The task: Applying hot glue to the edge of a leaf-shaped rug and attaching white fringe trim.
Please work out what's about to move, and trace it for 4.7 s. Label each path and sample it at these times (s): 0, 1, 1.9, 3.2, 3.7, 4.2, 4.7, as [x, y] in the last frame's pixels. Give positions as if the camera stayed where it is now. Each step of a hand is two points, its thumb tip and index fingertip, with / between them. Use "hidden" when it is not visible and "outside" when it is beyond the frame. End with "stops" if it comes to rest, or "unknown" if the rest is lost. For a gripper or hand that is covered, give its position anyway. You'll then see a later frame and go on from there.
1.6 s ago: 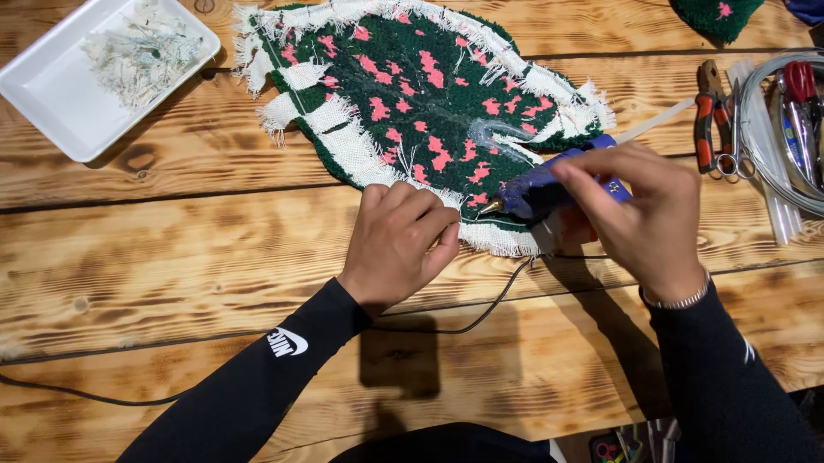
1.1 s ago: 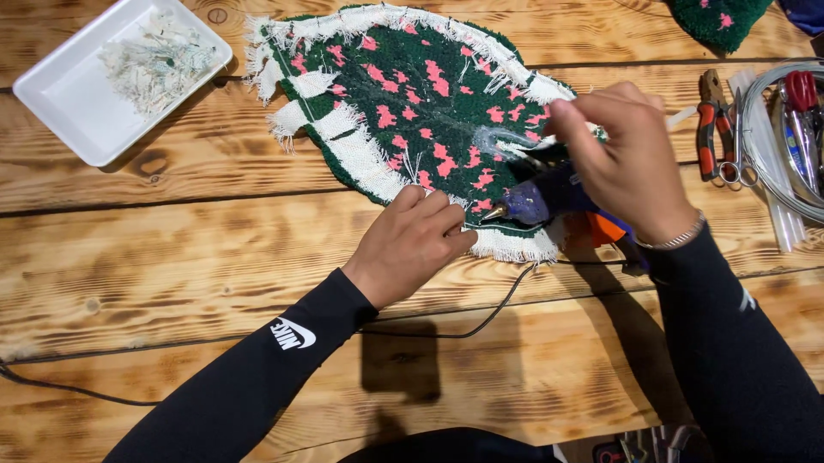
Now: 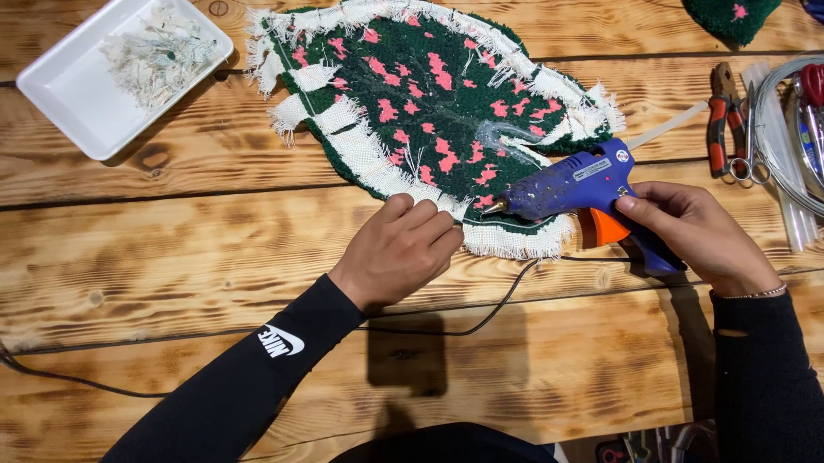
blue hot glue gun: [590, 183] [604, 181] [614, 182] [619, 193] [617, 192] [607, 193] [605, 191]
left hand: [446, 245]/[443, 243] [442, 227]/[432, 208] [429, 187]/[427, 177] [462, 259]/[449, 252] [452, 253]/[458, 248] [455, 255]/[464, 244] [453, 253]/[464, 242]
right hand: [625, 204]/[612, 208] [631, 208]/[622, 201] [636, 216]/[637, 202] [635, 233]/[627, 204] [634, 229]/[638, 212] [622, 227]/[622, 203] [621, 227]/[619, 205]

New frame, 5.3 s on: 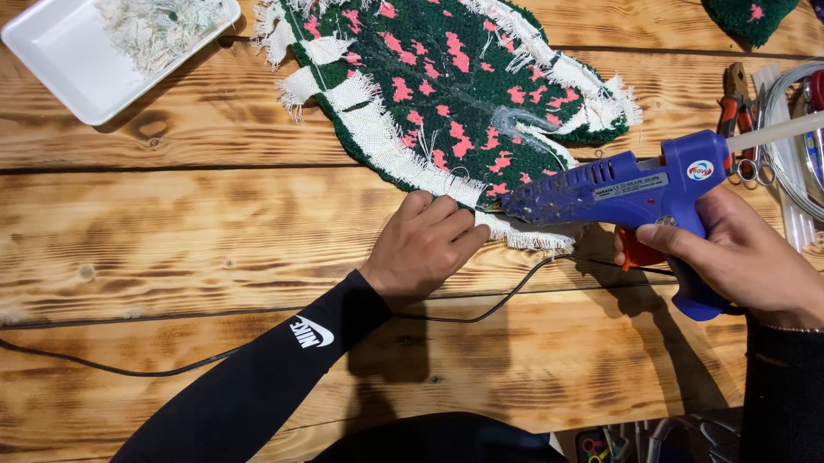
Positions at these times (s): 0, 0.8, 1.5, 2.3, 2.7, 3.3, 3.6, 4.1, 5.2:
blue hot glue gun: [628, 192] [642, 198] [643, 192] [649, 195] [654, 191] [654, 196] [659, 190] [651, 181] [658, 176]
right hand: [644, 231]/[639, 202] [660, 240]/[651, 208] [663, 235]/[653, 199] [668, 236]/[657, 198] [671, 233]/[663, 194] [675, 237]/[669, 201] [676, 231]/[667, 198] [669, 222]/[656, 189] [679, 215]/[664, 173]

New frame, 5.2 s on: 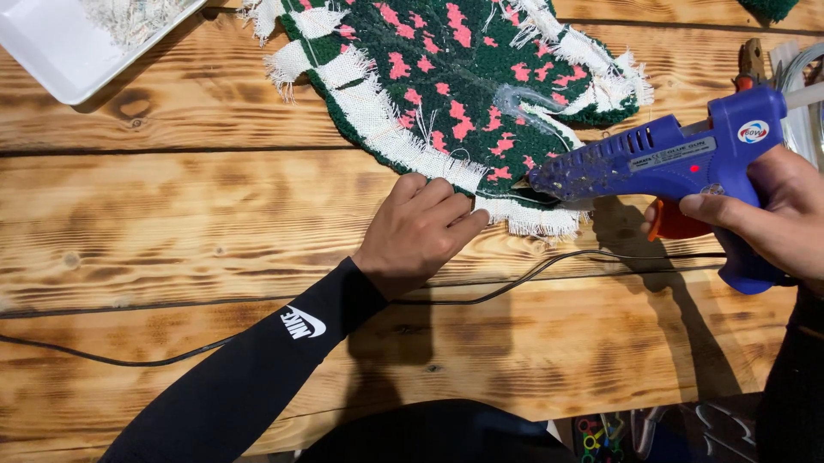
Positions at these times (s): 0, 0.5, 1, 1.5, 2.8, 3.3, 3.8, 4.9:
blue hot glue gun: [671, 162] [706, 164] [663, 178] [650, 185] [619, 197] stops
left hand: [467, 228]/[482, 215] [463, 223]/[479, 210] [467, 225]/[481, 211] [467, 223]/[480, 214] [500, 182]/[496, 174] [467, 195]/[475, 182] [461, 203]/[475, 188] [455, 206]/[473, 185]
right hand: [691, 204]/[676, 159] [721, 206]/[709, 175] [692, 192]/[671, 202] [673, 208]/[660, 211] [490, 193]/[502, 144] [493, 190]/[502, 148] [491, 194]/[493, 144] [499, 193]/[497, 141]

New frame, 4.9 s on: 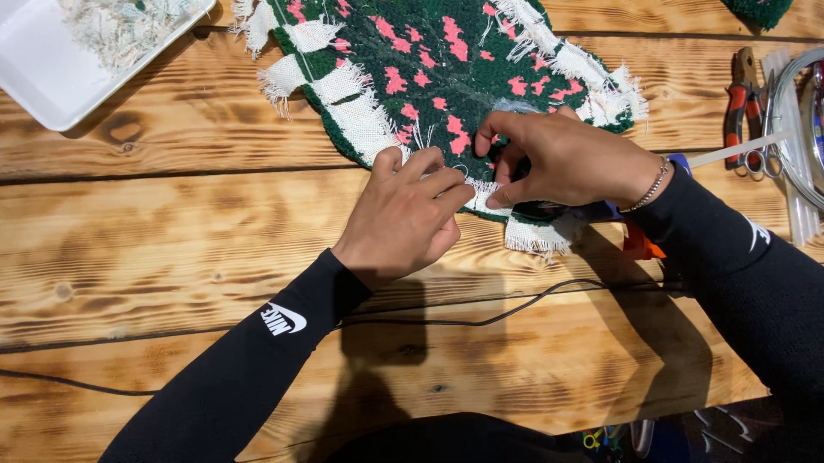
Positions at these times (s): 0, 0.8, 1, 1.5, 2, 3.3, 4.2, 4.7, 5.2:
left hand: [448, 219]/[464, 198] [449, 227]/[483, 192] [450, 230]/[486, 192] [452, 229]/[484, 192] [451, 229]/[485, 195] [445, 225]/[473, 190] [445, 225]/[473, 189] [445, 224]/[472, 191] [448, 225]/[479, 192]

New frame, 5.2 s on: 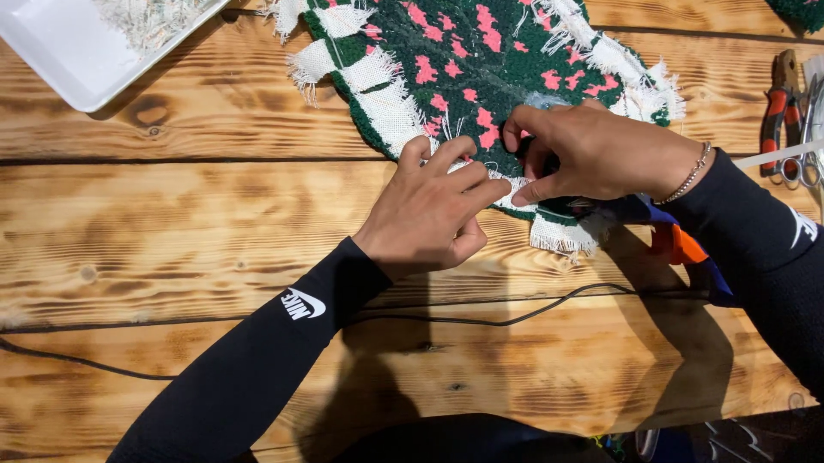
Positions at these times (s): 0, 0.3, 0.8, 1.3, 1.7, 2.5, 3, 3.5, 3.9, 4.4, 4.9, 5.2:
blue hot glue gun: [637, 208] [637, 208] [637, 208] [637, 208] [637, 208] [637, 208] [637, 208] [637, 208] [637, 208] [637, 208] [666, 204] [668, 205]
left hand: [468, 221]/[501, 188] [473, 225]/[506, 190] [475, 227]/[512, 193] [476, 230]/[515, 194] [476, 232]/[510, 196] [513, 232]/[551, 154] [512, 239]/[546, 149] [503, 238]/[532, 139] [498, 237]/[518, 140] [502, 240]/[526, 150] [505, 241]/[509, 213] [508, 239]/[508, 216]
right hand: [510, 204]/[515, 149] [514, 202]/[515, 153] [522, 207]/[516, 159] [526, 209]/[507, 162] [554, 162]/[537, 131] [682, 178]/[659, 187] [663, 231]/[662, 220] [665, 153]/[641, 171] [558, 132]/[558, 116] [729, 183]/[718, 167] [673, 257]/[686, 222] [684, 253]/[676, 230]

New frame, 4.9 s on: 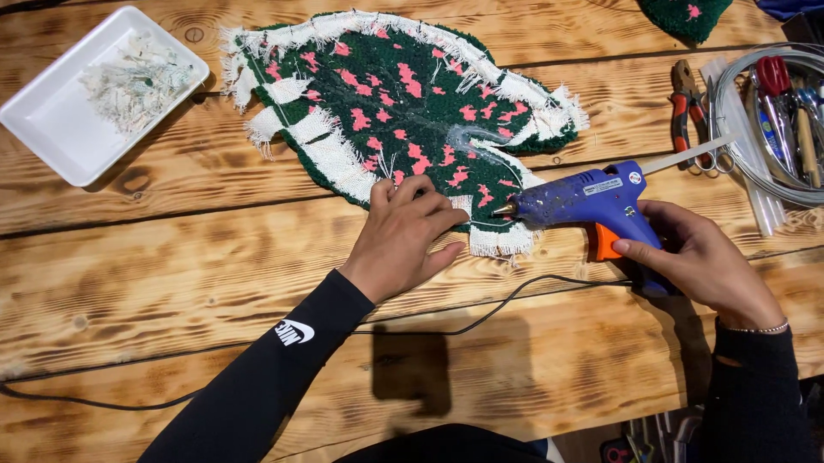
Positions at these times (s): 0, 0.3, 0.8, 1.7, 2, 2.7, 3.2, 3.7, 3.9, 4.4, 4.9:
blue hot glue gun: [594, 197] [595, 198] [593, 200] [606, 190] [611, 195] [597, 198] [582, 197] [566, 198] [565, 196] [573, 203] [569, 196]
left hand: [462, 248]/[462, 222] [463, 246]/[461, 225] [463, 246]/[461, 221] [476, 248]/[458, 241] [468, 243]/[464, 236] stops
right hand: [620, 245]/[630, 212] [629, 240]/[623, 221] [630, 240]/[625, 215] [642, 243]/[637, 231] [648, 253]/[641, 230] [637, 253]/[619, 226] [630, 235]/[617, 222] [622, 238]/[607, 230] [622, 236]/[609, 227] [630, 242]/[618, 233] [629, 235]/[616, 211]

